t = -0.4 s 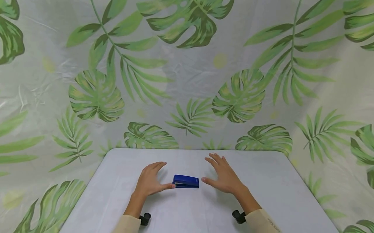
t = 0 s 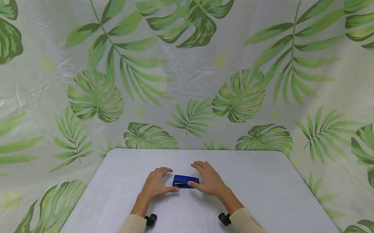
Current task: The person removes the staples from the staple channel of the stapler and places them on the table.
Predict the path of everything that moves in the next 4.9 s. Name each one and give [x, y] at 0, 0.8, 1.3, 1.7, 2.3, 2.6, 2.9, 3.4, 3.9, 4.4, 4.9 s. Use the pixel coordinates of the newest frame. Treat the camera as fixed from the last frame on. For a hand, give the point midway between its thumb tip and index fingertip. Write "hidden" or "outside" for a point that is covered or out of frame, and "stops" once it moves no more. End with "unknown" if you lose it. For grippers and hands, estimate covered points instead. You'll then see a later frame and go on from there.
right hand: [192, 172] [184, 179] [181, 178] [181, 177] [191, 169] [199, 169] [205, 169] [214, 172] [217, 177] [208, 172] [190, 179]

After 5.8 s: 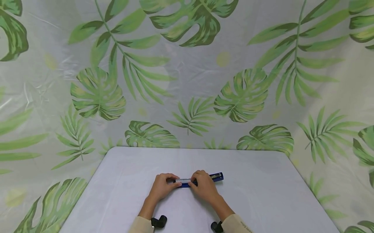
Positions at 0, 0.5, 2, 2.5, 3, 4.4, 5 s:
silver strip of staples: [187, 181] [187, 179] [198, 175] [210, 171] [222, 170] [230, 181] [230, 181]
right hand: [192, 181] [191, 178] [202, 174] [213, 171] [224, 171] [233, 181] [234, 180]

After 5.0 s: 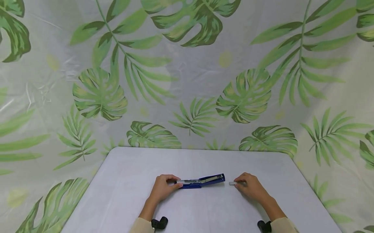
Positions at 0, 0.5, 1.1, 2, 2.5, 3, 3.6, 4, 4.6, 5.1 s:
blue stapler: [195, 184] [195, 185] [195, 185] [195, 184] [194, 184] [190, 185] [185, 186] stops
right hand: [236, 182] [237, 182] [237, 180] [219, 169] [203, 172] [194, 176] [189, 181] [188, 181] stops

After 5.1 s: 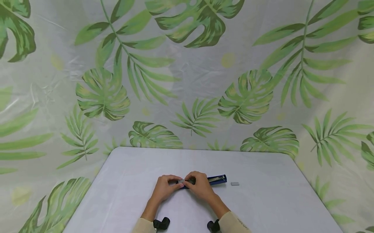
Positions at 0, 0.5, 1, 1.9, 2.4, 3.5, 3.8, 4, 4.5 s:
blue stapler: [186, 187] [186, 187] [189, 185] [196, 185] stops
silver strip of staples: [182, 181] [183, 181] [185, 180] [201, 174] [213, 169] [234, 170] [238, 173] [239, 175] [243, 179]
right hand: [187, 180] [186, 180] [190, 178] [206, 174] [217, 169] [238, 169] [241, 172] [243, 173] [247, 177]

